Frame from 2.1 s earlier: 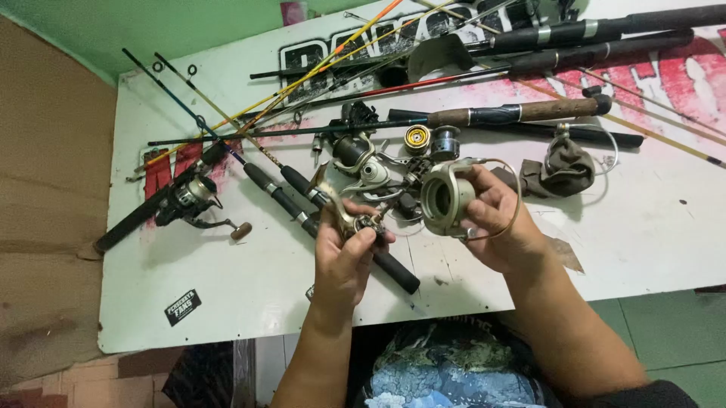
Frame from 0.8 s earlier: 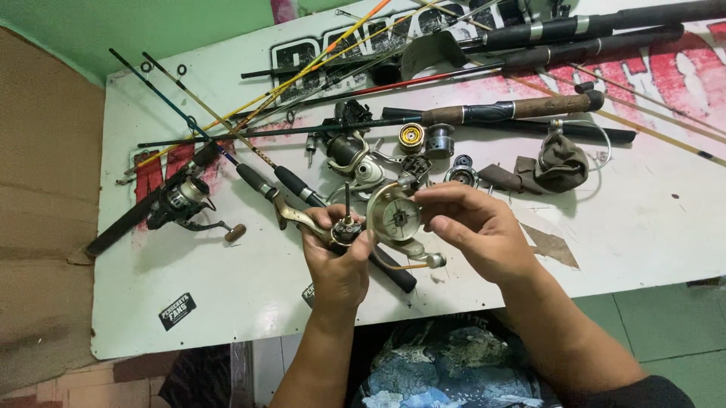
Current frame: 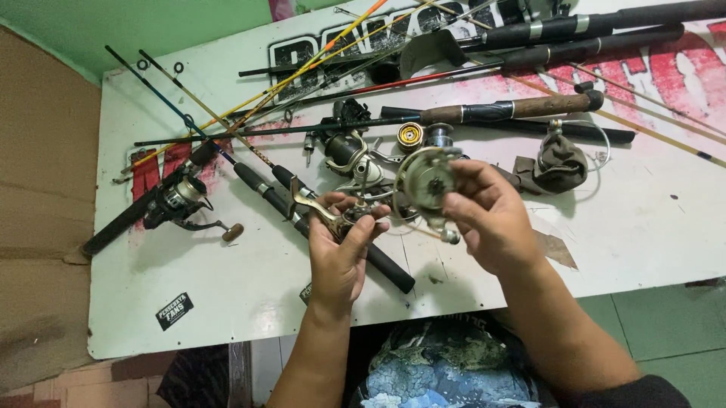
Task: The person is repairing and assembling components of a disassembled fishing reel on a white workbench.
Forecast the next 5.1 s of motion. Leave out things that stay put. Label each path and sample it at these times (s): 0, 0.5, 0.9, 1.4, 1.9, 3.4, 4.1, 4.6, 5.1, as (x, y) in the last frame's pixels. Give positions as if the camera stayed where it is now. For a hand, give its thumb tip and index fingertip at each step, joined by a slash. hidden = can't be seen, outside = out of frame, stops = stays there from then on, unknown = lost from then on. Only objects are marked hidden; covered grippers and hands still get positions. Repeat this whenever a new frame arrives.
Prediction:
gold fishing reel body: (343, 223) (346, 234) (353, 234) (351, 252) (362, 244) (365, 209) (385, 199) stops
silver reel rotor with bail wire: (429, 184) (443, 173) (431, 183) (429, 208) (425, 197) (431, 168) (427, 184) (409, 188) (412, 192)
left hand: (366, 224)/(342, 196) (369, 242)/(353, 208) (382, 243)/(365, 211) (369, 254)/(359, 222) (386, 248)/(371, 213) (387, 216)/(378, 184) (400, 198)/(406, 176) (399, 195)/(406, 190) (392, 186)/(401, 188)
right hand: (453, 203)/(449, 167) (454, 201)/(466, 168) (443, 212)/(457, 178) (439, 234)/(447, 205) (434, 217)/(439, 197) (455, 165)/(445, 158) (447, 178)/(427, 163) (449, 182)/(419, 167) (449, 202)/(422, 167)

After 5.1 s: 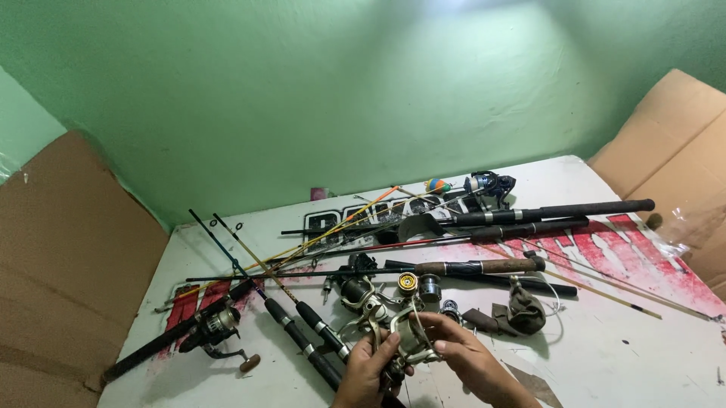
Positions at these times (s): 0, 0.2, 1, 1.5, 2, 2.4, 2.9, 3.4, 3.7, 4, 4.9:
gold fishing reel body: (383, 348) (383, 350) (375, 344) (357, 335) (357, 337) (363, 338) (356, 318) (365, 332) (374, 339) (372, 340) (366, 360)
silver reel rotor with bail wire: (411, 334) (411, 334) (425, 323) (424, 319) (421, 315) (422, 315) (416, 288) (441, 311) stops
gray-brown cleaning cloth: (525, 313) (525, 313) (525, 313) (525, 313) (525, 313) (525, 313) (525, 313) (525, 313) (525, 313) (563, 300) (518, 328)
left hand: (391, 335)/(397, 339) (391, 331)/(399, 335) (399, 348)/(388, 328) (375, 335)/(363, 311) (374, 334)/(364, 310) (378, 335)/(369, 314) (373, 318)/(363, 297) (381, 333)/(371, 314) (389, 340)/(380, 321) (386, 342)/(376, 324) (378, 360)/(371, 339)
right hand: (438, 348)/(414, 320) (429, 350)/(409, 318) (432, 335)/(425, 303) (423, 345)/(414, 309) (415, 333)/(417, 299) (425, 344)/(429, 308) (414, 337)/(413, 286) (489, 319)/(480, 288) (489, 321)/(487, 298) (520, 308)/(518, 287) (462, 332)/(465, 320)

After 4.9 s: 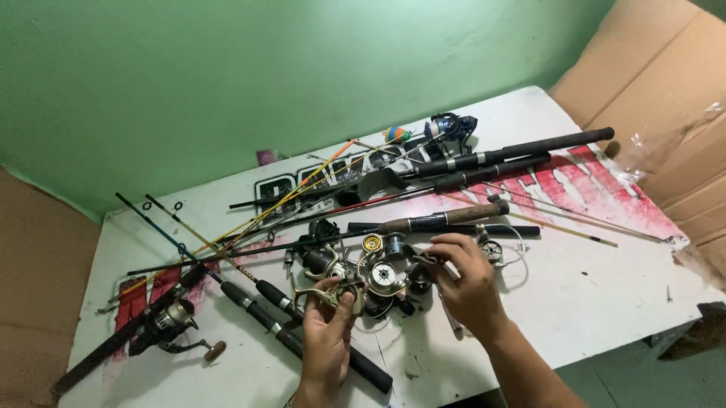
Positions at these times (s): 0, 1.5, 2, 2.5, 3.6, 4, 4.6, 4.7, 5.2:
gray-brown cleaning cloth: (437, 264) (347, 273) (349, 272) (346, 276) (357, 270) (353, 274) (355, 274) (349, 279) (355, 269)
left hand: (347, 299)/(339, 280) (360, 301)/(348, 269) (358, 302)/(343, 268) (361, 301)/(345, 267) (362, 305)/(351, 273) (352, 303)/(346, 269) (345, 293)/(346, 264) (338, 292)/(344, 267) (355, 301)/(354, 275)
right hand: (427, 262)/(429, 251) (371, 284)/(363, 267) (367, 286)/(363, 277) (363, 287)/(361, 276) (374, 276)/(365, 264) (372, 284)/(364, 272) (375, 282)/(365, 265) (370, 291)/(362, 277) (372, 280)/(363, 268)

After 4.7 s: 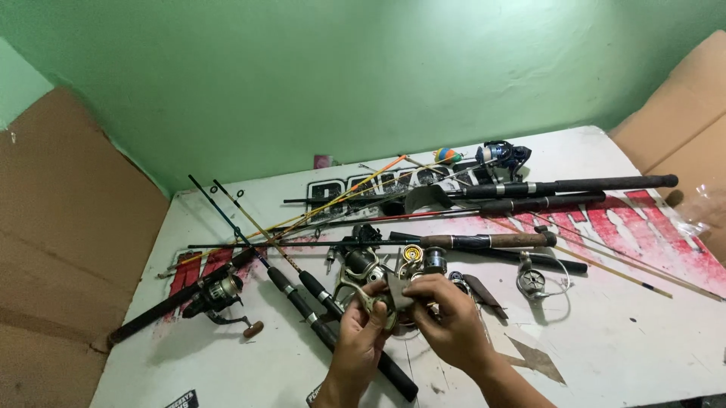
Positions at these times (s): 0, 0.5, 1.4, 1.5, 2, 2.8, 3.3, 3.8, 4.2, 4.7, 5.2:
gold fishing reel body: (379, 308) (385, 315) (385, 323) (387, 326) (386, 324) (387, 324) (395, 312) stops
gray-brown cleaning cloth: (399, 291) (406, 282) (408, 285) (412, 281) (413, 282) (413, 287) (420, 285) (414, 283) (410, 286) (417, 286) (422, 282)
left hand: (380, 306)/(386, 284) (394, 318)/(394, 293) (396, 330)/(398, 299) (399, 331)/(402, 296) (398, 330)/(400, 297) (390, 326)/(402, 299) (417, 332)/(394, 285) (408, 323)/(399, 288) (409, 321)/(406, 290) stops
right hand: (411, 309)/(407, 294) (414, 300)/(408, 286) (416, 299)/(413, 284) (423, 294)/(419, 278) (422, 291)/(420, 276) (412, 301)/(413, 287) (419, 298)/(424, 281) (414, 297)/(418, 281) (415, 297)/(418, 284) (414, 296)/(418, 283) (419, 294)/(425, 275)

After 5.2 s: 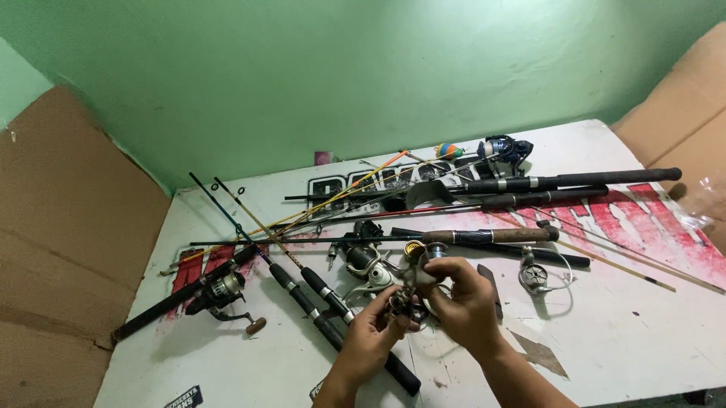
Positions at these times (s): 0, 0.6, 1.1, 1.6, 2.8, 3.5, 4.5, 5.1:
gold fishing reel body: (400, 307) (399, 305) (399, 306) (385, 297) (376, 289) stops
gray-brown cleaning cloth: (422, 277) (411, 277) (411, 283) (403, 283) (397, 299) (403, 296) stops
left hand: (406, 318)/(405, 286) (402, 313)/(406, 284) (412, 322)/(405, 283) (400, 314)/(391, 279) (392, 305)/(377, 275) (396, 311)/(383, 275) (389, 303)/(381, 270) (389, 303)/(381, 272)
right hand: (419, 289)/(425, 269) (415, 292)/(418, 275) (414, 295)/(417, 276) (416, 305)/(412, 287) (402, 314)/(399, 302) (409, 307)/(404, 294) (399, 313)/(397, 300) (399, 309)/(399, 300)

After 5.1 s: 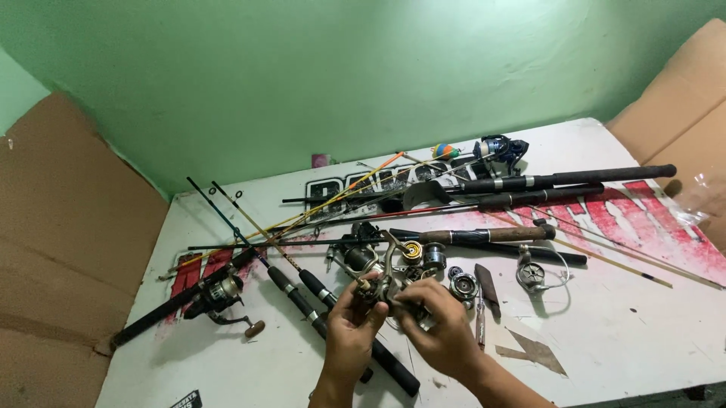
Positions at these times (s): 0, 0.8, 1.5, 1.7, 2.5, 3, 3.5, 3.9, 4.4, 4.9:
left hand: (387, 306)/(379, 275) (385, 302)/(381, 276) (394, 310)/(386, 280) (391, 307)/(386, 276) (397, 316)/(385, 284) (397, 315)/(387, 281) (387, 309)/(381, 279) (384, 306)/(380, 278) (396, 311)/(388, 281) (387, 303)/(381, 275)
right hand: (397, 312)/(397, 303) (400, 306)/(399, 295) (411, 301)/(410, 295) (401, 308)/(398, 297) (404, 310)/(402, 287) (405, 304)/(406, 292) (407, 309)/(407, 298) (405, 309)/(401, 298) (409, 298)/(407, 290) (400, 308)/(397, 289)

